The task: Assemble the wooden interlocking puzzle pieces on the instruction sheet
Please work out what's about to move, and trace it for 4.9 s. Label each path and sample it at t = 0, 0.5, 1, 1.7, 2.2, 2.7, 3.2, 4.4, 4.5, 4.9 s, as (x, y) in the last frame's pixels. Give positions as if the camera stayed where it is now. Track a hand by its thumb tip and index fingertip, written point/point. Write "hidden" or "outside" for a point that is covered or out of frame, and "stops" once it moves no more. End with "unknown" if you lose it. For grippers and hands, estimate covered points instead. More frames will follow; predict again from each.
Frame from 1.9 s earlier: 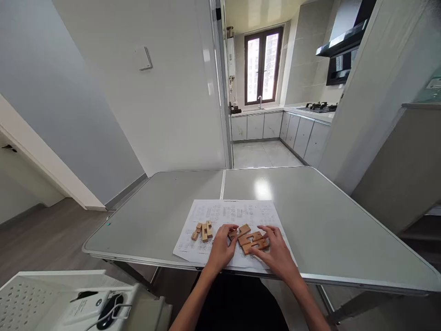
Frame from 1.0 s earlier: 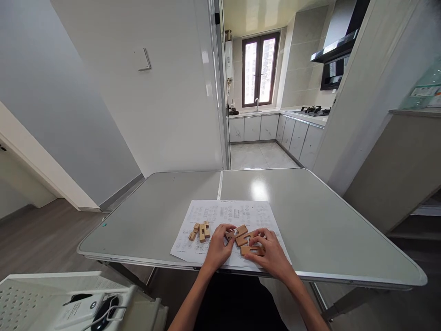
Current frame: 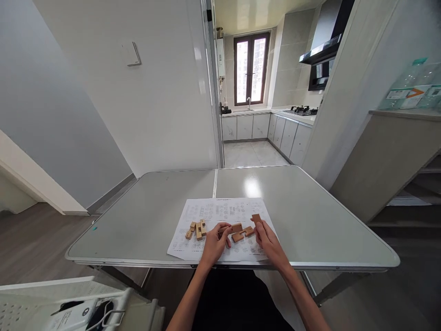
brown notched wooden puzzle slat: (233, 229) (238, 235) (241, 235) stops
brown slotted wooden puzzle slat: (258, 223) (247, 230) (249, 231) (250, 230) (250, 230) (249, 230) (248, 229) stops
left hand: (231, 228)/(232, 228) (230, 229)/(235, 227) (235, 233)/(239, 235) (235, 232)/(238, 234) (235, 232)/(238, 235) (233, 231)/(237, 231) (235, 232)/(240, 231) (240, 235)/(242, 244) stops
right hand: (258, 223)/(250, 221) (243, 241)/(240, 222) (244, 238)/(242, 225) (246, 236)/(244, 221) (246, 237)/(245, 221) (247, 237)/(247, 216) (245, 239)/(247, 215) (247, 238)/(241, 218) stops

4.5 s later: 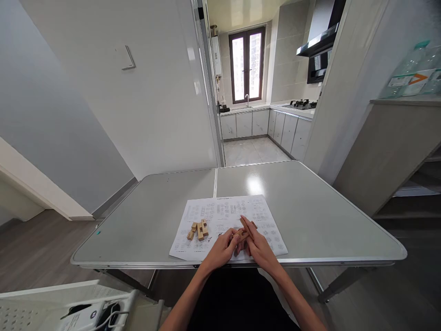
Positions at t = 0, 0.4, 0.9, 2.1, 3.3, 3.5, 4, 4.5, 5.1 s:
brown notched wooden puzzle slat: (243, 233) (243, 235) (251, 225) (252, 226) hidden hidden hidden hidden hidden
brown slotted wooden puzzle slat: (246, 227) (246, 227) (259, 221) (258, 219) hidden hidden hidden hidden hidden
brown notched wooden puzzle slat: hidden hidden (242, 232) (239, 224) (249, 218) (249, 220) (251, 222) (255, 225) (255, 225)
left hand: (241, 234)/(243, 243) (240, 234)/(243, 243) (235, 233)/(233, 225) (230, 226)/(230, 231) (246, 220)/(241, 222) (247, 221)/(242, 224) (248, 224)/(243, 227) (257, 228)/(240, 217) (254, 228)/(245, 219)
right hand: (247, 236)/(241, 216) (247, 234)/(240, 217) (256, 228)/(255, 210) (261, 221)/(263, 207) (250, 231)/(253, 218) (251, 230)/(254, 218) (253, 228)/(254, 212) (262, 218)/(254, 219) (262, 216)/(254, 220)

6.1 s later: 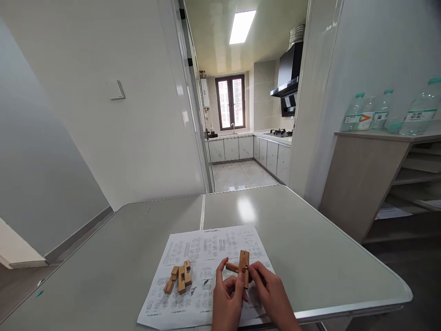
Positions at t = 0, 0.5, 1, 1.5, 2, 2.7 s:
brown notched wooden puzzle slat: (244, 267) (241, 266) (243, 267) (241, 266) (238, 262) (269, 233)
left hand: (241, 273)/(227, 259) (237, 269)/(226, 258) (242, 271)/(230, 258) (238, 267)/(226, 256) (230, 263)/(221, 252) (225, 281)/(229, 282)
right hand: (250, 269)/(250, 282) (245, 274)/(243, 278) (248, 273)/(246, 278) (247, 273)/(250, 281) (245, 275)/(248, 283) (275, 236)/(278, 241)

